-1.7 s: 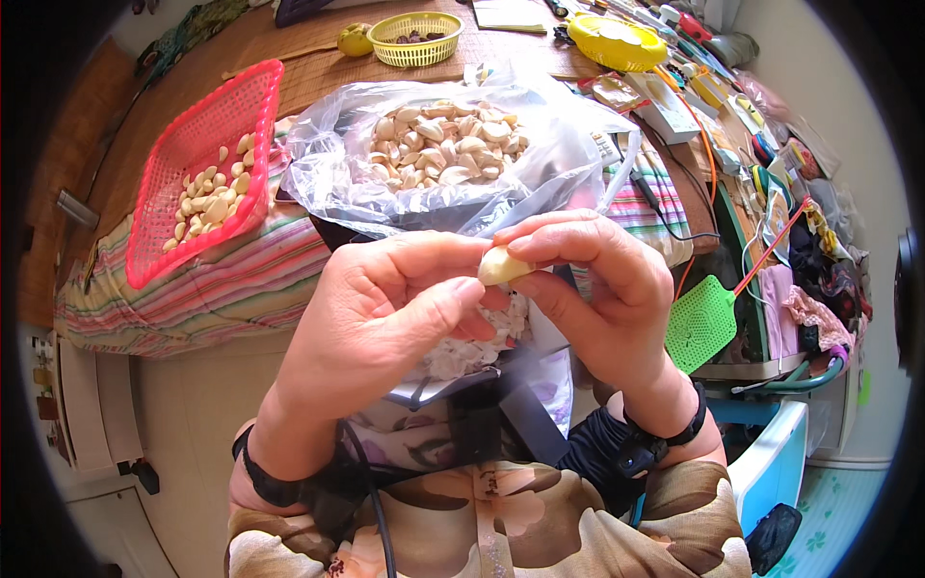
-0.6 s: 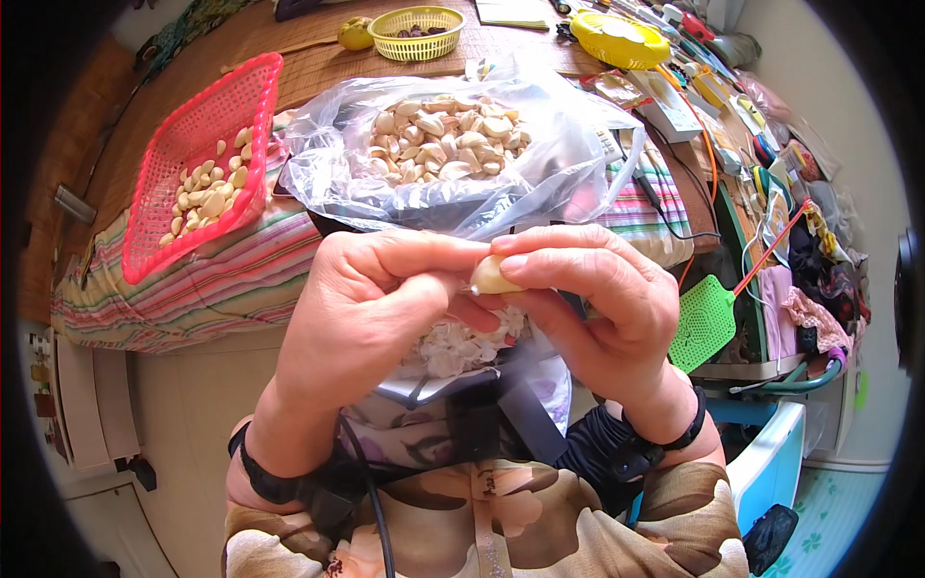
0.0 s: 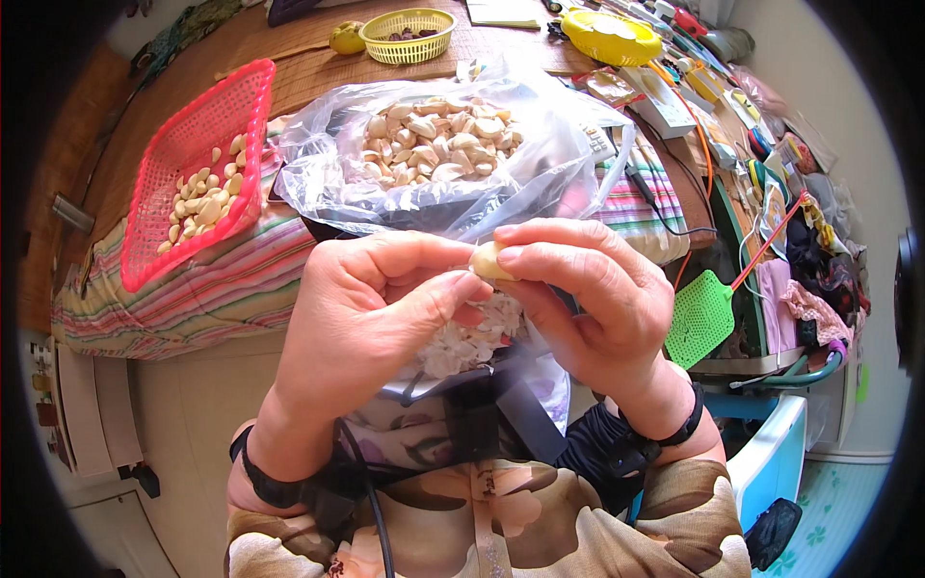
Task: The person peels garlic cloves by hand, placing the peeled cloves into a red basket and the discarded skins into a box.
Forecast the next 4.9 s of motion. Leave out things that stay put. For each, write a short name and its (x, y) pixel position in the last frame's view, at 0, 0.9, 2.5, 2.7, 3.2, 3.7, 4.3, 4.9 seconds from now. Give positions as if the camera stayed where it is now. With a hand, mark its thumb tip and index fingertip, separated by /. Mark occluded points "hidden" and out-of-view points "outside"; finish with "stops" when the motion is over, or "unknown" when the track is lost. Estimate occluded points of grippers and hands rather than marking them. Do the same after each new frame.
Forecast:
pale garlic clove: (490, 263) (486, 270) (495, 279) (511, 278) (512, 261) (507, 269) (493, 289) (501, 278)
left hand: (460, 277)/(477, 254) (449, 269)/(473, 260) (449, 289)/(455, 292) (447, 282)/(452, 287) (463, 279)/(477, 257) (469, 287)/(477, 263) stops
right hand: (516, 268)/(512, 252) (508, 279)/(510, 256) (511, 290)/(500, 252) (524, 286)/(514, 245) (527, 276)/(520, 229) (515, 282)/(509, 242) (503, 297)/(498, 262) (496, 301)/(498, 250)

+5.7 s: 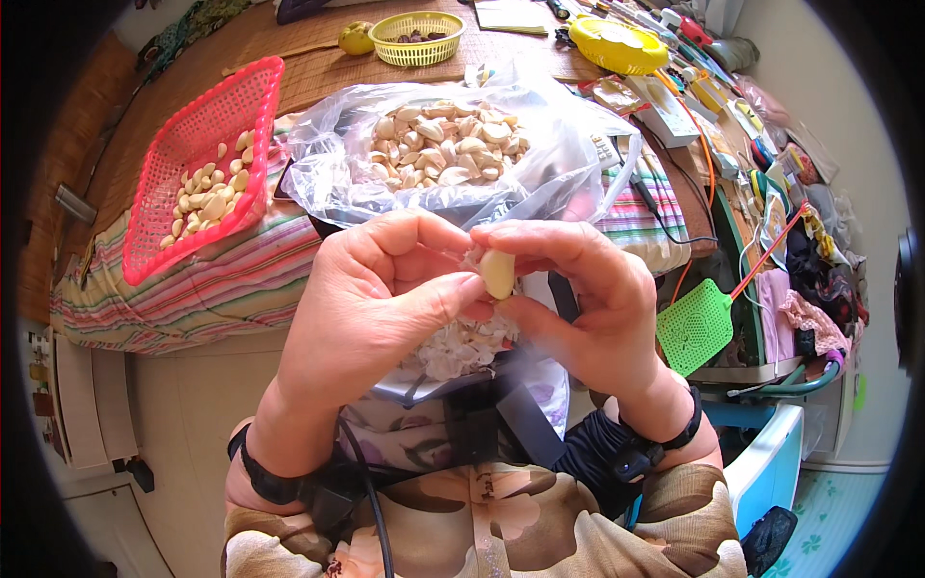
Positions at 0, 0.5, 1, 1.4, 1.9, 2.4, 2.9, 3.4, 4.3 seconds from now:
pale garlic clove: (497, 273) (493, 275) (507, 264) (526, 241) (498, 270) (496, 271) (504, 256) (502, 260) (494, 275)
left hand: (474, 278)/(481, 245) (457, 262)/(471, 250) (458, 264)/(479, 249) (456, 278)/(475, 266) (469, 276)/(484, 252) (458, 266)/(480, 256) (477, 275)/(477, 240) (464, 267)/(466, 237) (463, 267)/(474, 248)
right hand: (509, 290)/(497, 230) (508, 296)/(493, 238) (513, 289)/(504, 227) (533, 272)/(527, 187) (511, 289)/(499, 224) (507, 298)/(496, 232) (514, 284)/(506, 206) (512, 287)/(503, 205) (511, 297)/(493, 219)

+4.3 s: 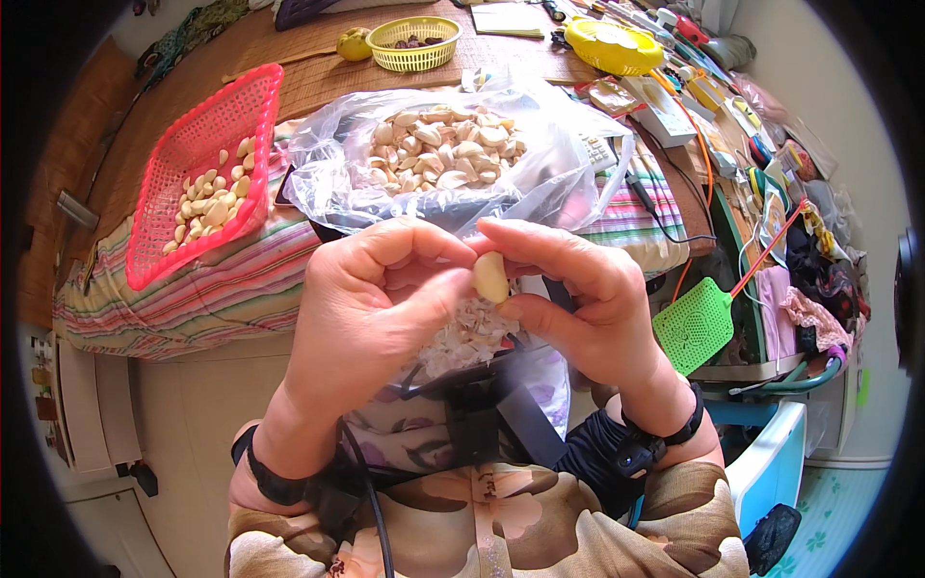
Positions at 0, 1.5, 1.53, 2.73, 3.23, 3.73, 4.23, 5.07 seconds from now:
pale garlic clove: (490, 276) (501, 257) (501, 257) (496, 271) (494, 270) (485, 274) (496, 260) (495, 265)
left hand: (460, 269)/(470, 250) (469, 270)/(475, 253) (469, 268)/(475, 251) (473, 268)/(492, 257) (465, 260)/(487, 258) (460, 281)/(486, 258) (453, 266)/(488, 252) (470, 263)/(476, 248)
right hand: (507, 298)/(488, 221) (512, 285)/(500, 195) (512, 284)/(500, 195) (505, 297)/(492, 216) (507, 298)/(493, 214) (501, 289)/(489, 228) (512, 284)/(500, 203) (503, 290)/(489, 225)

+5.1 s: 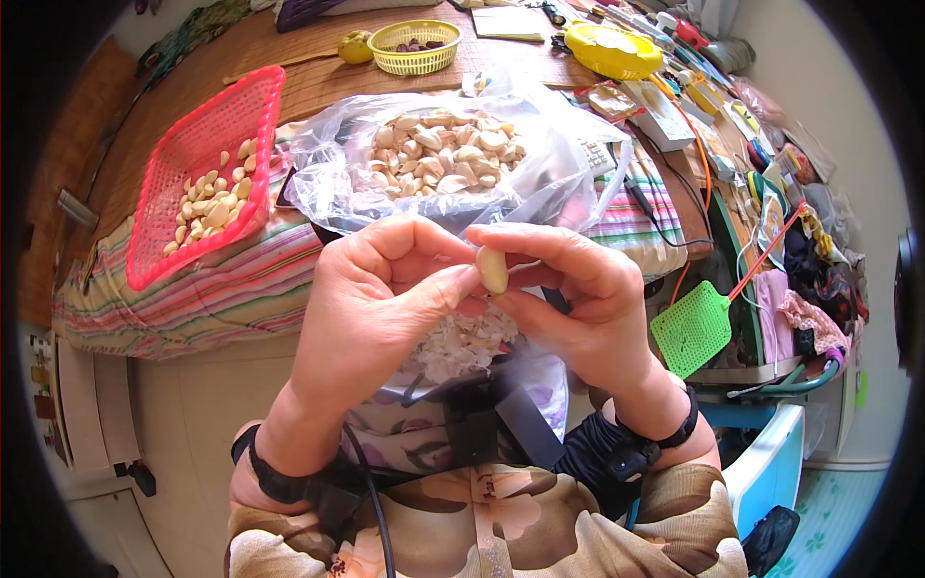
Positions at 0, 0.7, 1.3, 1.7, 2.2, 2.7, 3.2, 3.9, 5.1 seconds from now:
pale garlic clove: (493, 269) (497, 267) (503, 270) (499, 267) (498, 268) (504, 264) (499, 264) (499, 274) (514, 259)
left hand: (468, 267)/(475, 253) (468, 272)/(477, 251) (479, 291)/(487, 249) (479, 287)/(488, 248) (476, 283)/(487, 258) (484, 286)/(487, 272) (480, 282)/(490, 247) (472, 270)/(472, 264) (479, 279)/(479, 275)
right hand: (501, 294)/(487, 230) (508, 289)/(490, 220) (515, 296)/(502, 185) (512, 299)/(500, 194) (506, 297)/(494, 197) (510, 293)/(500, 195) (507, 293)/(497, 193) (504, 302)/(495, 201) (540, 258)/(506, 216)

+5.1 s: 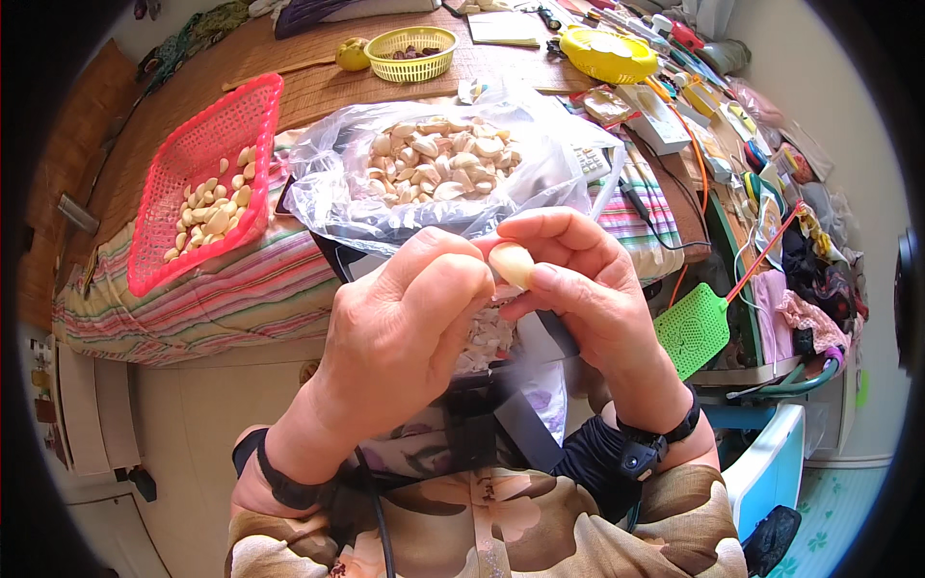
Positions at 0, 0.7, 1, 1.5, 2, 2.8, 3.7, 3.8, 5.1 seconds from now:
pale garlic clove: (512, 264) (538, 236) (524, 252) (492, 281) (465, 276) (467, 271) hidden hidden hidden
left hand: (478, 284)/(477, 280) (454, 289)/(462, 272) (470, 294)/(471, 270) (488, 308)/(503, 194) (466, 298)/(424, 156) (479, 284)/(424, 152) (387, 140)/(404, 128) (387, 139)/(404, 126) (462, 289)/(473, 277)
right hand: (537, 263)/(504, 222) (573, 223)/(525, 195) (536, 268)/(524, 202) (492, 298)/(500, 220) (506, 264)/(502, 224) (535, 258)/(541, 245) (544, 260)/(536, 219) (541, 261)/(534, 220) (506, 284)/(502, 258)

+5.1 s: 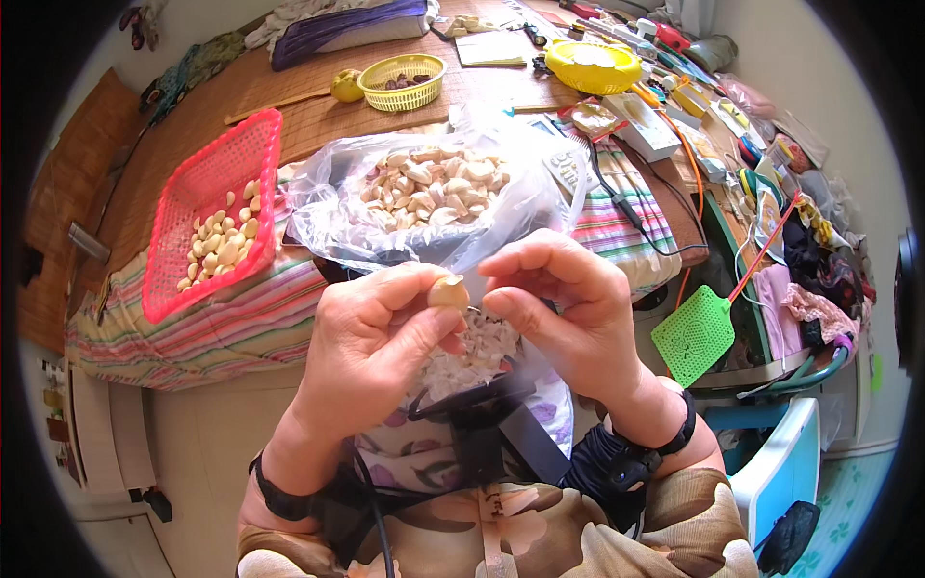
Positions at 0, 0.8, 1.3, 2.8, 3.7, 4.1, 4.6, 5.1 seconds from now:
unpeeled garlic clove: (448, 293) (483, 314) (482, 321) (468, 304) (478, 321) stops
left hand: (452, 309)/(463, 297) (475, 324)/(487, 299) (474, 333)/(487, 304) (459, 318)/(447, 288) (464, 320)/(456, 302) (457, 329)/(448, 319) (452, 332)/(445, 322) (452, 324)/(447, 320)
right hand: (495, 301)/(488, 277) (496, 320)/(492, 285) (467, 361)/(448, 257) (468, 330)/(460, 279) (481, 334)/(471, 290) (478, 341)/(471, 307) (476, 337)/(467, 306) (479, 333)/(471, 295)

